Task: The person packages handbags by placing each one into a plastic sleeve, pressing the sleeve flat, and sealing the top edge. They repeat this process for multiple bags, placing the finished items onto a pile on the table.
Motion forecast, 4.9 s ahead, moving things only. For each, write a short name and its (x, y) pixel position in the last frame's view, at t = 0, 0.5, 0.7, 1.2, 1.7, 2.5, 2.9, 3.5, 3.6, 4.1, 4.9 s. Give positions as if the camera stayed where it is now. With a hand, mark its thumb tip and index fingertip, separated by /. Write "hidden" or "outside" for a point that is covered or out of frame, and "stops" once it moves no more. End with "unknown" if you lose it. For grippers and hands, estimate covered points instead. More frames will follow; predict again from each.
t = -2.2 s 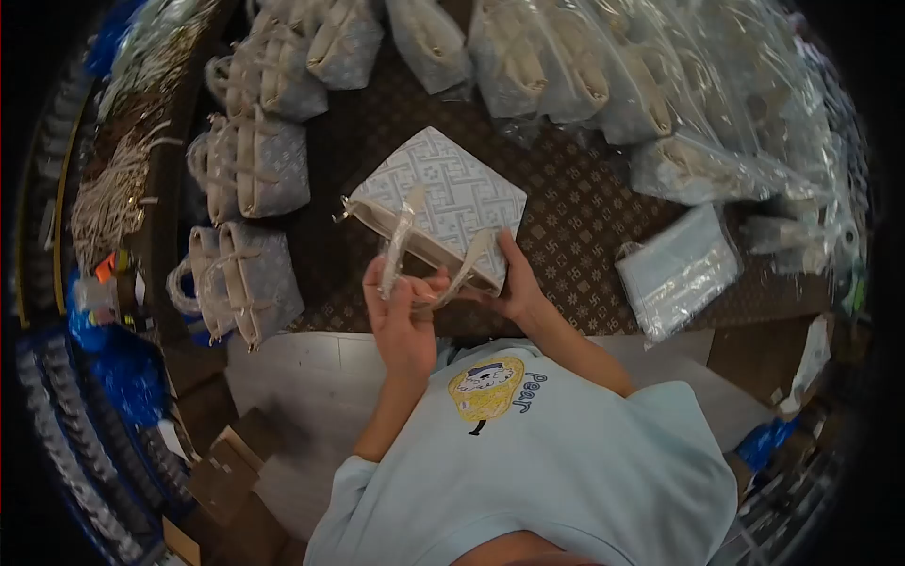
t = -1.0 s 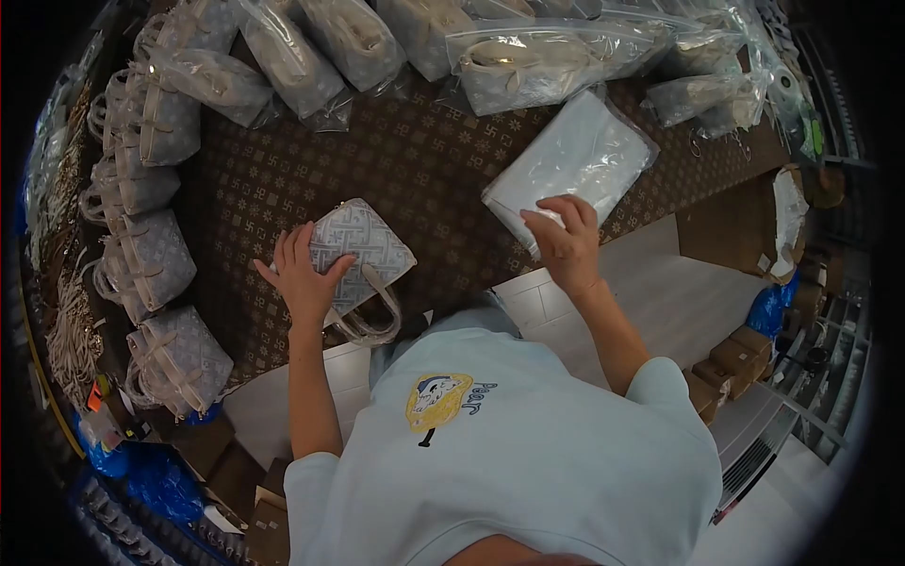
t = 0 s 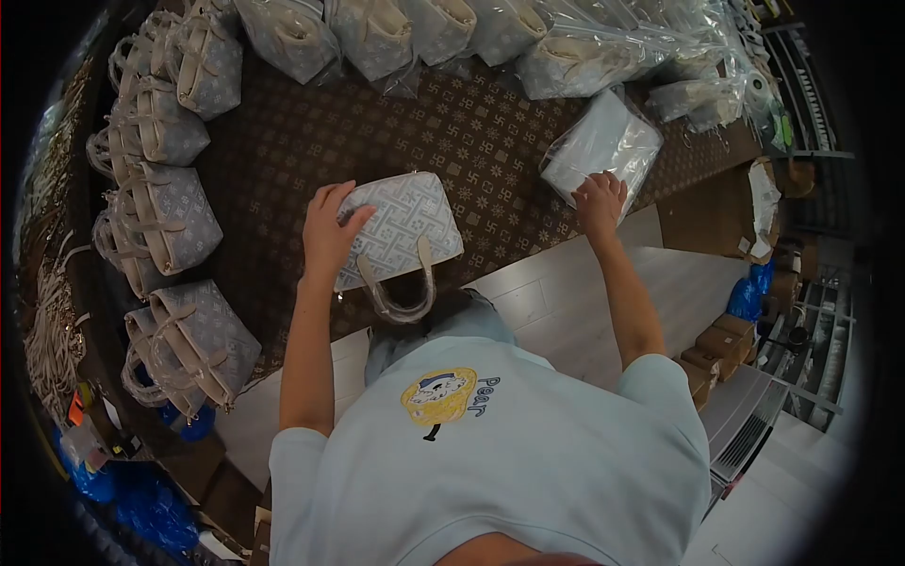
clear plastic zip sleeve: (604, 156) (576, 165) (561, 169) (401, 172) (333, 199) (377, 206) (365, 213) (371, 215) (362, 215) (354, 196) (350, 162)
left hand: (370, 209)/(349, 180) (370, 227)/(343, 201) (366, 227)/(340, 203) (354, 177)/(279, 112) (275, 75)/(271, 39) (424, 240)/(403, 212) (385, 235)/(383, 232) (376, 235)/(375, 231) (384, 232)/(383, 227) (268, 270)/(261, 263) (299, 229)/(311, 218)
right hand: (577, 193)/(579, 191) (517, 137)/(526, 140) (525, 127)/(524, 131) (296, 76)/(271, 46) (430, 171)/(424, 185) (411, 199)/(426, 213) (400, 223)/(396, 233) (427, 272)/(428, 264) (423, 239)/(424, 223) (451, 147)/(460, 148) (438, 163)/(424, 171)

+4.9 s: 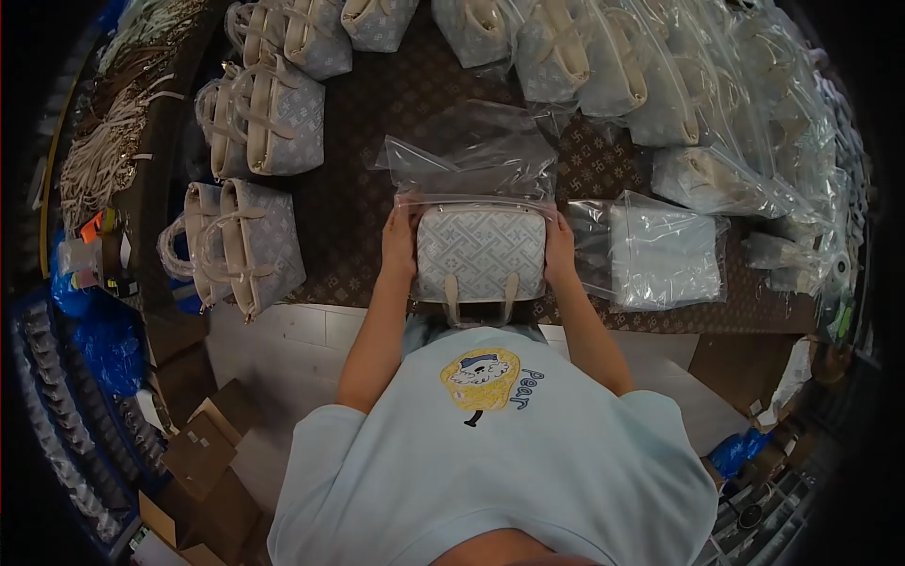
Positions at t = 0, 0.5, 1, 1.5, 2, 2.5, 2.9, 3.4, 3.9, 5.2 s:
grey patterned handbag: (481, 252) (478, 251) (470, 254) (458, 274) (448, 242) (451, 243) (433, 251) (436, 243) (449, 246) (443, 237)
clear plastic zip sleeve: (474, 163) (470, 184) (461, 241) (430, 331) (443, 318) (450, 279) (440, 284) (445, 265) (473, 267) (448, 242)
left hand: (400, 198)/(415, 194) (406, 242)/(407, 232) (383, 298)/(381, 274) (333, 285)/(342, 245) (341, 269)/(331, 222) (342, 253)/(342, 238) (315, 239)/(316, 237) (297, 236)/(296, 228) (564, 251)/(557, 244) (304, 204)/(303, 205)
right hand: (550, 208)/(534, 207) (552, 230)/(547, 219) (566, 261)/(563, 275) (600, 248)/(609, 278) (590, 289)/(601, 268) (576, 252)/(571, 235) (572, 251)/(578, 231) (561, 251)/(571, 248) (577, 251)/(583, 249) (592, 263)/(603, 248)

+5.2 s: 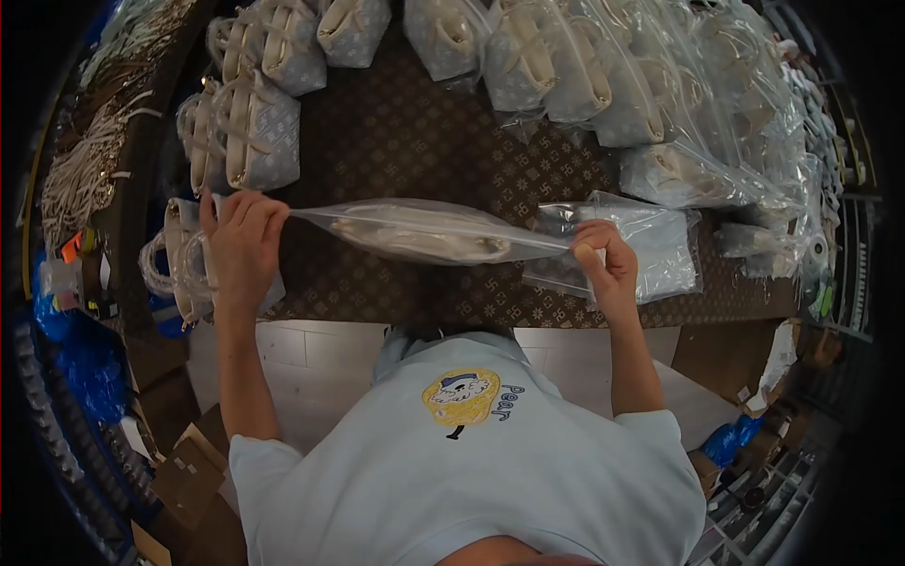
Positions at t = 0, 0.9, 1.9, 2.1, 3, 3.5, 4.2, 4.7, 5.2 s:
grey patterned handbag: (421, 233) (735, 271) stops
clear plastic zip sleeve: (427, 232) (739, 273) stops
grey patterned handbag: (240, 262) (249, 251) (438, 242) (432, 249) stops
clear plastic zip sleeve: (605, 252) (605, 252) (605, 252) (605, 252) (531, 260) (454, 215) (464, 229) (458, 236) (451, 239)
left hand: (285, 214)/(283, 215) (205, 244)/(187, 236) (443, 324)/(440, 322) (416, 319)/(424, 320) (447, 240)/(424, 162) (441, 155)/(441, 121) (488, 287)/(489, 246) (468, 299)/(466, 293) (467, 270)/(468, 267)
right hand: (565, 258)/(575, 243) (718, 306)/(726, 299) (496, 234)/(484, 228) (502, 288)/(530, 246) (606, 229)/(592, 219) (563, 235)/(551, 230) (499, 269)/(494, 278) (483, 278)/(485, 291) (462, 293)/(461, 304)

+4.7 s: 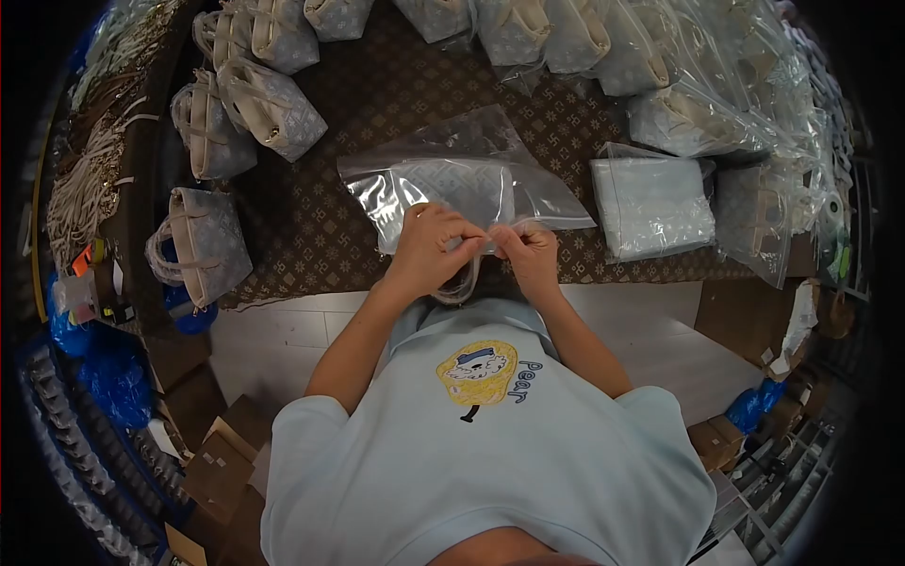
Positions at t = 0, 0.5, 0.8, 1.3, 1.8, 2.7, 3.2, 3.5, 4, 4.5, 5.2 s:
grey patterned handbag: (447, 207) (447, 207) (447, 207) (447, 207) (447, 207) (463, 226) (456, 194) (447, 217) (437, 196) (431, 195) (448, 196)
clear plastic zip sleeve: (464, 184) (456, 185) (447, 186) (455, 143) (451, 111) (450, 173) (456, 186) (446, 211) (440, 192) (442, 186) (466, 192)
left hand: (480, 250)/(478, 244) (476, 216)/(476, 212) (457, 228)/(459, 221) (353, 151)/(353, 154) (374, 140)/(379, 136) (389, 229)/(386, 216) (347, 218)/(358, 201) (308, 230)/(317, 198) (321, 223)/(307, 183) (317, 207)/(313, 209) (333, 204)/(317, 185)
right hand: (495, 228)/(498, 242) (475, 247)/(475, 259) (507, 213)/(510, 204) (560, 135)/(569, 141) (531, 149)/(520, 140) (540, 218)/(537, 202) (571, 171)/(568, 186) (580, 160)/(594, 183) (562, 224)/(562, 178) (580, 178)/(583, 166) (585, 167)/(594, 163)

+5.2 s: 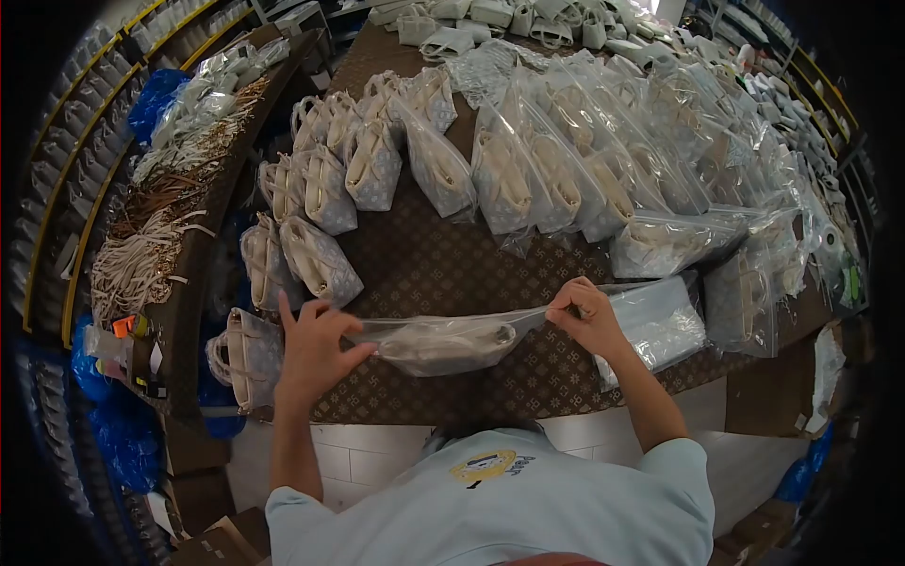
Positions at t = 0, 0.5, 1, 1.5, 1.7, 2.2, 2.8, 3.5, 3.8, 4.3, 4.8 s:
grey patterned handbag: (445, 345) (441, 346) (445, 351) (426, 364) (443, 352) (526, 332) (796, 350) (773, 294) (765, 293) stops
clear plastic zip sleeve: (450, 341) (438, 344) (446, 349) (425, 357) (443, 346) (538, 314) (808, 349) (779, 294) (769, 292) stops
grey patterned handbag: (322, 263) (322, 263) (322, 263) (322, 263) (322, 263) (322, 263) (322, 263) (322, 263) (322, 263) (322, 263) (404, 290)
left hand: (368, 347)/(358, 333) (542, 320)/(539, 318) (401, 332)/(399, 335) (344, 335)/(343, 334) (369, 343)/(348, 313) (389, 314)/(390, 293) (438, 332)/(436, 330) (444, 351)/(442, 349) (380, 332)/(368, 316) (292, 240)/(249, 241) (355, 328)/(374, 331)
right hand: (550, 314)/(557, 310) (555, 323)/(559, 319) (562, 319)/(569, 320) (580, 310)/(580, 310) (541, 342)/(542, 295) (572, 364)/(580, 343) (770, 407)/(773, 408) (747, 328)/(746, 330) (748, 353)/(750, 360) (658, 402)/(666, 395) (495, 345)/(481, 343)

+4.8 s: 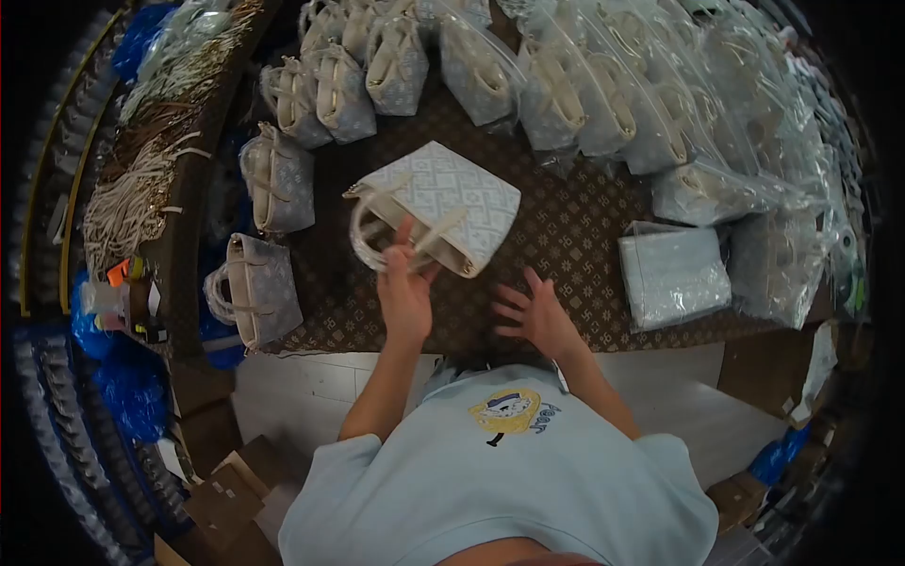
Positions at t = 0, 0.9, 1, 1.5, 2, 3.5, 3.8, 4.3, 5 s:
grey patterned handbag: (441, 207) (516, 286) (509, 288) (482, 295) (484, 295) (488, 303) stops
clear plastic zip sleeve: (674, 275) (674, 275) (676, 276) (673, 275) (676, 277) (589, 326) (506, 242) (500, 272) (481, 268)
stack of clear plastic sleeves: (674, 276) (674, 276) (674, 276) (674, 276) (677, 281) (673, 257) stops
left hand: (386, 253)/(408, 256) (495, 296)/(467, 271) (486, 301)/(460, 280) (454, 315)/(431, 298) (454, 313)/(433, 296) (523, 287)/(540, 241) (388, 165)/(394, 156) (493, 251)/(474, 224) (475, 262)/(467, 239)
right hand: (541, 275)/(520, 270) (631, 288)/(637, 279) (638, 291)/(642, 287) (644, 298)/(650, 295) (660, 271)/(663, 274) (628, 266)/(612, 261) (671, 185)/(658, 190) (604, 274)/(596, 276) (515, 304)/(513, 315)

